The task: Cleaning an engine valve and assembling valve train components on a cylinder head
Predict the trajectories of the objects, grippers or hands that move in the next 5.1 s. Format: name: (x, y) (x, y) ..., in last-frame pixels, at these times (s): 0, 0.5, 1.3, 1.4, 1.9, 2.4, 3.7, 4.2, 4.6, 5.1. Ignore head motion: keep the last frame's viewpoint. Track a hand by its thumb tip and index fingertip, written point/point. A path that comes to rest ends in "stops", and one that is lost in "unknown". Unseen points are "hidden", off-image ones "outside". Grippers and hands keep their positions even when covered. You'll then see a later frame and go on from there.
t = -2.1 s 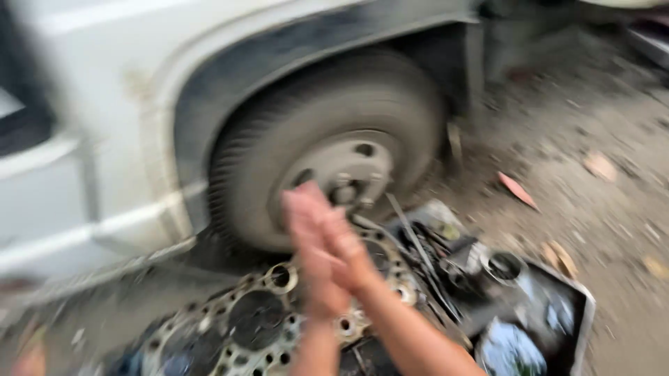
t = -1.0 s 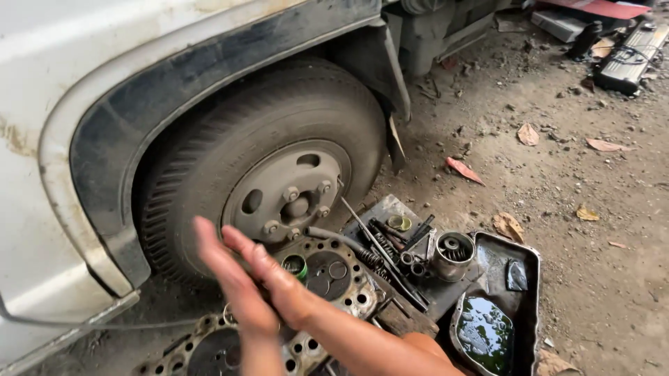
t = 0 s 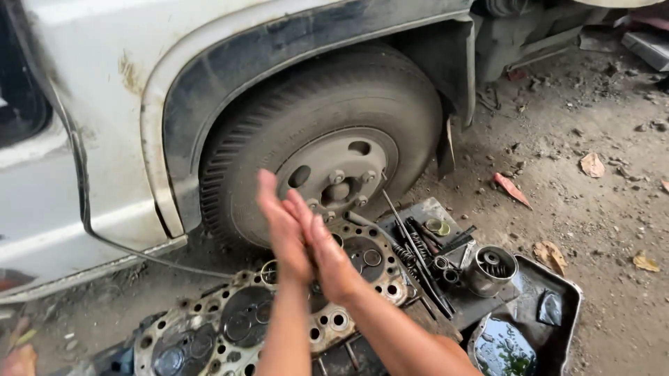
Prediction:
left hand: (339, 291)/(323, 218) (291, 255)/(281, 202) (321, 249)/(303, 201) (342, 288)/(317, 214) (297, 226)/(286, 182) (314, 249)/(287, 199) (302, 255)/(288, 200) (337, 280)/(310, 203) (332, 303)/(312, 221) (338, 310)/(322, 233)
right hand: (316, 214)/(293, 187) (317, 214)/(288, 191) (321, 213)/(297, 189) (325, 212)/(303, 188) (301, 231)/(273, 206) (316, 214)/(290, 191) (321, 212)/(293, 186) (312, 226)/(287, 200) (310, 224)/(285, 201) (339, 211)/(311, 188)

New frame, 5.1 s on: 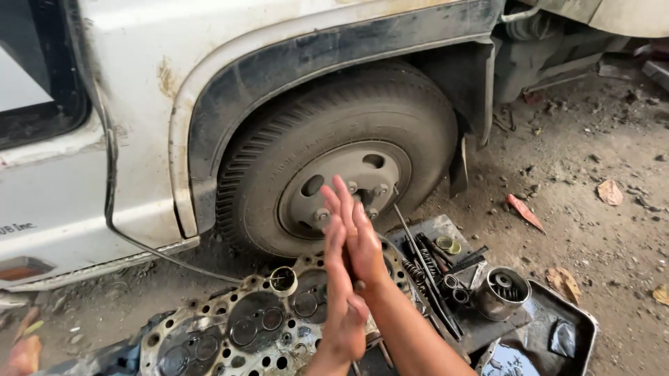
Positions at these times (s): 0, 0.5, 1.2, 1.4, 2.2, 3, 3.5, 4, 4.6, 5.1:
left hand: (354, 300)/(342, 225) (317, 244)/(313, 192) (370, 315)/(351, 205) (297, 223)/(293, 188) (314, 251)/(309, 199) (353, 296)/(341, 216) (275, 187)/(279, 169) (342, 265)/(319, 198) (291, 203)/(289, 166) (320, 192)/(298, 160)
right hand: (359, 207)/(333, 182) (333, 214)/(312, 186) (346, 208)/(329, 175) (326, 223)/(302, 192) (329, 215)/(307, 184) (354, 200)/(335, 170) (328, 215)/(305, 191) (331, 211)/(306, 186) (341, 209)/(316, 192) (343, 200)/(318, 185)

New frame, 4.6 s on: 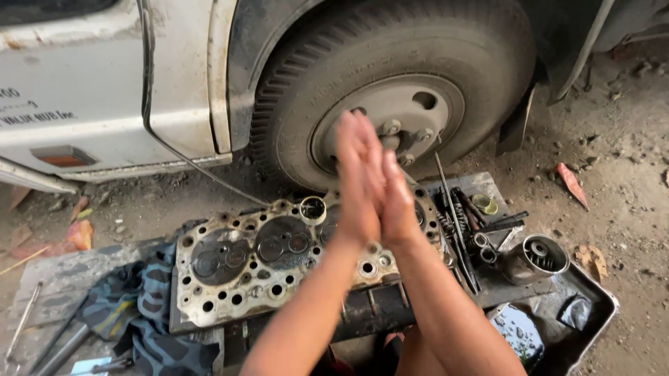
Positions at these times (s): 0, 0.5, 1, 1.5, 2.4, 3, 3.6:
metal engine valve: hidden hidden hidden hidden (357, 243) (358, 255) (370, 248)
left hand: (347, 142)/(345, 102) (378, 136)/(357, 96) (424, 200)/(396, 144) (374, 156)/(395, 156) (351, 139)/(338, 99) (405, 172)/(367, 105) (376, 184)/(361, 182)
right hand: (394, 160)/(366, 137) (398, 150)/(369, 130) (402, 138)/(376, 115) (397, 144)/(372, 112) (386, 152)/(359, 126) (453, 132)/(434, 105) (484, 131)/(466, 109)

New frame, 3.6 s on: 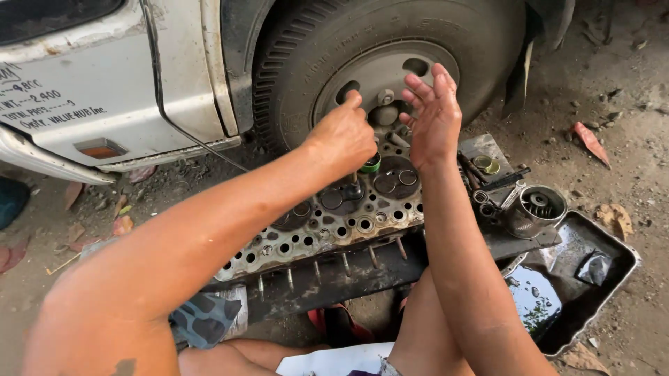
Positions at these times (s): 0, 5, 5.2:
wooden-handled valve lapping tool: (354, 182) (276, 215) (290, 212)
metal engine valve: (351, 198) hidden (293, 128)
dirty green sponge: hidden (568, 265) (591, 210)
left hand: (356, 143)/(343, 143) (287, 236)/(285, 242) (285, 239)/(296, 240)
right hand: (446, 79)/(433, 63) (561, 267)/(575, 263) (571, 223)/(599, 199)

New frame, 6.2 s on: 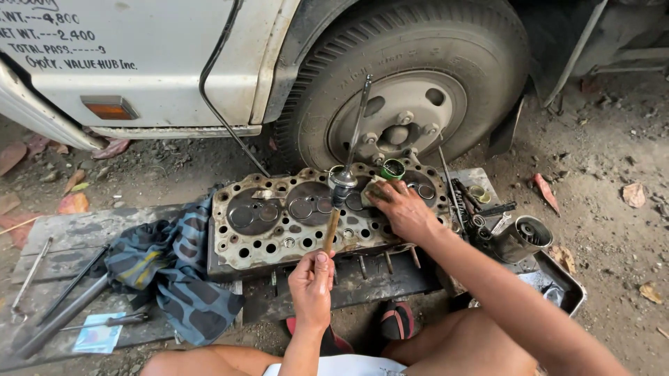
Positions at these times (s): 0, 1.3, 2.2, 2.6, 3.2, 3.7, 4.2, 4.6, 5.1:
wooden-handled valve lapping tool: (331, 231) (333, 236) (334, 239) (328, 238) (328, 241) (330, 243) (343, 248) (349, 257) (349, 257)
metal engine valve: (355, 140) (356, 140) (347, 154) (336, 151) (341, 154) (345, 155) (383, 164) (402, 179) (406, 180)
dirty green sponge: (374, 192) (409, 200) (427, 198) (411, 187) (389, 193) (383, 192) (398, 205) (392, 207) (392, 209)
left hand: (323, 256)/(335, 255) (325, 264)/(337, 263) (329, 265)/(340, 266) (323, 265)/(334, 266) (323, 267)/(335, 266) (325, 268)/(336, 267) (334, 274)/(341, 272) (336, 284)/(331, 287) (332, 287)/(328, 274)
right hand: (391, 211)/(368, 191) (422, 187)/(410, 187) (416, 217)/(441, 181) (409, 198)/(421, 187) (402, 192)/(390, 184) (399, 200)/(393, 191) (413, 202)/(396, 194) (402, 219)/(389, 206) (404, 225)/(395, 214)

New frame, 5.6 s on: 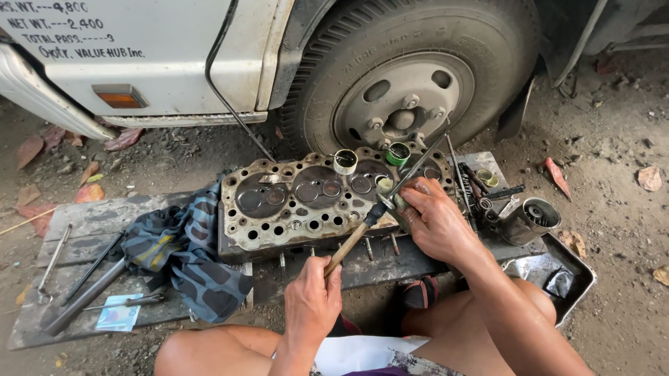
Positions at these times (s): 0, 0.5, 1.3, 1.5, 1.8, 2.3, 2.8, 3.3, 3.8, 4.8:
wooden-handled valve lapping tool: (349, 243) (341, 240) (331, 247) (341, 262) (342, 276) (335, 266) (336, 254) (324, 234) (345, 267) (321, 234)
metal engine valve: (408, 175) (397, 178) (377, 167) (385, 191) (383, 202) (386, 191) (388, 192) (362, 172) (392, 201) (364, 176)
dirty green sponge: (397, 202) (394, 207) (414, 213) (413, 208) (402, 210) (376, 223) (381, 225) (393, 224) (388, 226) (399, 231)
left hand: (337, 269)/(328, 267) (329, 259)/(323, 246) (328, 268)/(331, 263) (336, 282)/(344, 277) (341, 295)/(351, 289) (335, 288)/(336, 281) (329, 275)/(322, 258) (322, 253)/(313, 239) (337, 286)/(349, 286) (315, 256)/(307, 238)
right hand: (405, 212)/(399, 204) (395, 220)/(388, 207) (431, 206)/(412, 203) (445, 198)/(416, 189) (417, 213)/(406, 209) (386, 229)/(385, 237) (387, 229)/(377, 228) (401, 229)/(388, 224) (399, 233)/(389, 228) (408, 240)/(400, 231)

